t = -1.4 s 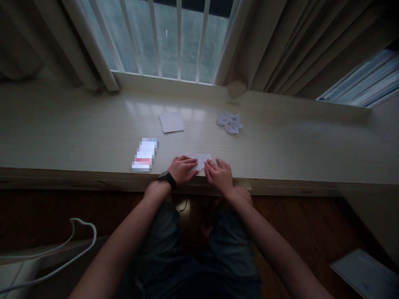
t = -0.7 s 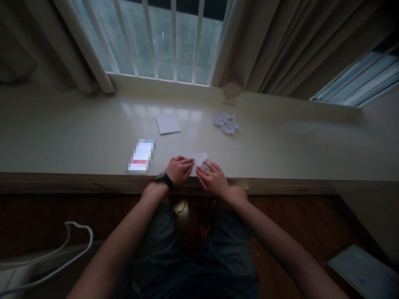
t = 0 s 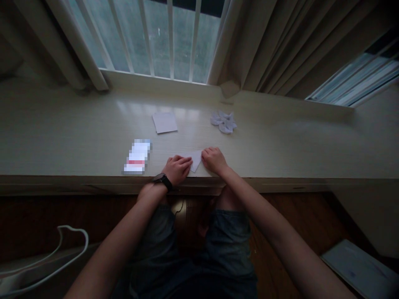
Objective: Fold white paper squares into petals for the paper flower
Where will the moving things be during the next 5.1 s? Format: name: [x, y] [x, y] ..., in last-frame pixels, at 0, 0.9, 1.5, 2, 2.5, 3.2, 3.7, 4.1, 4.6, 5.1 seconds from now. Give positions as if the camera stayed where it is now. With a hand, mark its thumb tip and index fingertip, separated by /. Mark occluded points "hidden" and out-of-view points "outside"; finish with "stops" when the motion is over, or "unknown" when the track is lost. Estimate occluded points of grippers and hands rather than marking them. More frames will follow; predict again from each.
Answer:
white paper square: [194, 160] [194, 160] [194, 159] [193, 164] [198, 164] [198, 163] [199, 163] [198, 163] [199, 167] [200, 175]
left hand: [191, 168]/[194, 163] [190, 168]/[194, 163] [190, 168]/[194, 163] [185, 162]/[187, 157] [188, 165]/[187, 164] [189, 161]/[186, 157] [189, 157]/[189, 157] [190, 160]/[186, 157] [190, 165]/[184, 164] [191, 179]/[185, 173]
right hand: [204, 157]/[204, 158] [206, 157]/[205, 158] [193, 174]/[192, 174] [198, 180]/[194, 170] [208, 170]/[205, 168] [214, 161]/[212, 161] [210, 165]/[210, 162] [210, 169]/[210, 164] [214, 172]/[211, 169] [215, 176]/[219, 168]

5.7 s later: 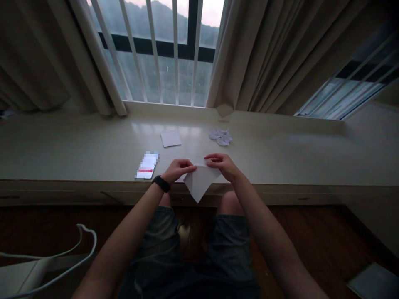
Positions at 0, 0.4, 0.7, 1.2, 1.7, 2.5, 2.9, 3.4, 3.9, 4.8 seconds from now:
white paper square: [199, 179] [199, 167] [197, 172] [197, 175] [196, 177] [196, 167] [196, 165] [196, 167] [196, 169] [193, 167]
left hand: [196, 167]/[194, 171] [189, 164]/[187, 165] [191, 168]/[185, 164] [191, 176]/[189, 171] [191, 170]/[188, 172] [191, 167]/[188, 166] [194, 166]/[193, 168] [194, 169]/[193, 168] [191, 163]/[193, 161] [190, 162]/[188, 162]
right hand: [208, 164]/[205, 158] [203, 173]/[215, 156] [203, 175]/[205, 164] [204, 177]/[203, 171] [200, 176]/[202, 172] [200, 170]/[202, 165] [200, 166]/[201, 163] [200, 169]/[199, 168] [203, 170]/[199, 167] [200, 171]/[198, 164]

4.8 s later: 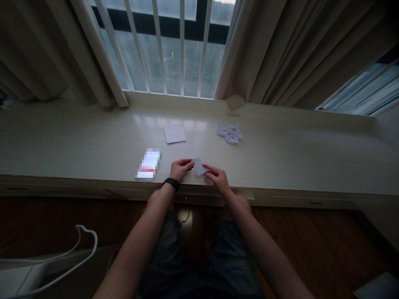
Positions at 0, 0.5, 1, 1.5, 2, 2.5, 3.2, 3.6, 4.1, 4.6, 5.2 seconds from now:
white paper square: [199, 168] [201, 174] [202, 175] [202, 175] [202, 175] [200, 174] [196, 175] [198, 177] [199, 171] stops
left hand: [196, 163]/[194, 161] [200, 169]/[197, 165] [200, 169]/[198, 166] [200, 168]/[199, 166] [200, 168]/[198, 168] [198, 166]/[195, 166] [195, 166]/[196, 167] [197, 171]/[199, 170] [198, 176]/[198, 171] [195, 176]/[198, 171] [194, 176]/[198, 171]
right hand: [207, 172]/[204, 164] [204, 168]/[204, 165] [204, 169]/[204, 165] [205, 169]/[204, 165] [204, 167]/[205, 168] [202, 168]/[204, 171] [200, 180]/[197, 171] [200, 177]/[196, 170] [203, 167]/[201, 167] [203, 176]/[201, 177] [204, 165]/[204, 165]

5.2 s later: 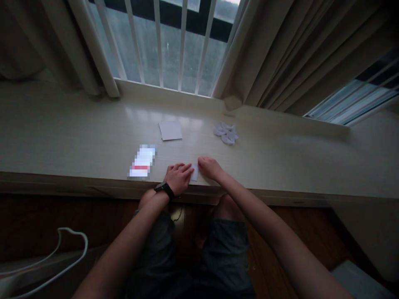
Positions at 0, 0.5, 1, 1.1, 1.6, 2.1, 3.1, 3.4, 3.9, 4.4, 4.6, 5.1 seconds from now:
left hand: [191, 176]/[195, 171] [192, 176]/[196, 171] [192, 175]/[196, 171] [192, 175]/[196, 171] [191, 175]/[195, 171] [191, 175]/[195, 171] [189, 170]/[190, 162] [190, 162]/[191, 158] [199, 168]/[195, 166] [193, 168]/[192, 164] [191, 169]/[192, 167] [193, 172]/[195, 170]
right hand: [201, 165]/[200, 165] [198, 178]/[196, 178] [201, 172]/[200, 173] [201, 167]/[201, 169] [198, 172]/[196, 172] [197, 183]/[195, 184] [191, 183]/[195, 164] [196, 174]/[203, 156] [199, 170]/[200, 160] [199, 170]/[199, 168] [201, 170]/[201, 168] [200, 170]/[197, 167]

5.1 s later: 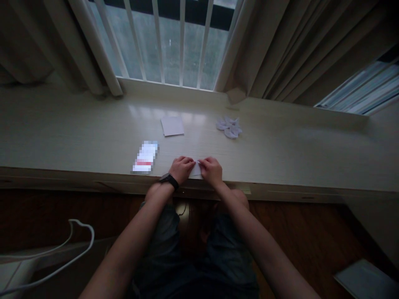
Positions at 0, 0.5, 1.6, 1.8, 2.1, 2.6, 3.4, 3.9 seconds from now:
right hand: [201, 164]/[198, 161] [202, 163]/[199, 162] [203, 170]/[195, 164] [203, 170]/[196, 165] [203, 169]/[197, 164] [204, 170]/[198, 167] stops

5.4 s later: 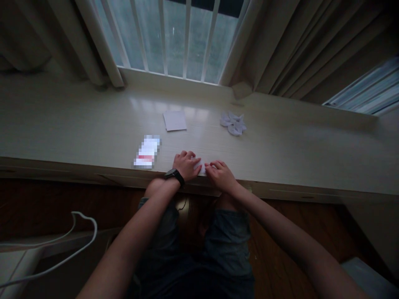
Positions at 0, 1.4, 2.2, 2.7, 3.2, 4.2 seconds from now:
left hand: [201, 166]/[201, 160] [200, 166]/[200, 160] [200, 169]/[200, 169] [198, 169]/[199, 170] [198, 169]/[200, 169] [197, 172]/[202, 166]
right hand: [208, 173]/[205, 170] [211, 168]/[213, 170] [206, 164]/[207, 164] [198, 159]/[200, 158] [207, 166]/[208, 167] [204, 162]/[198, 153]

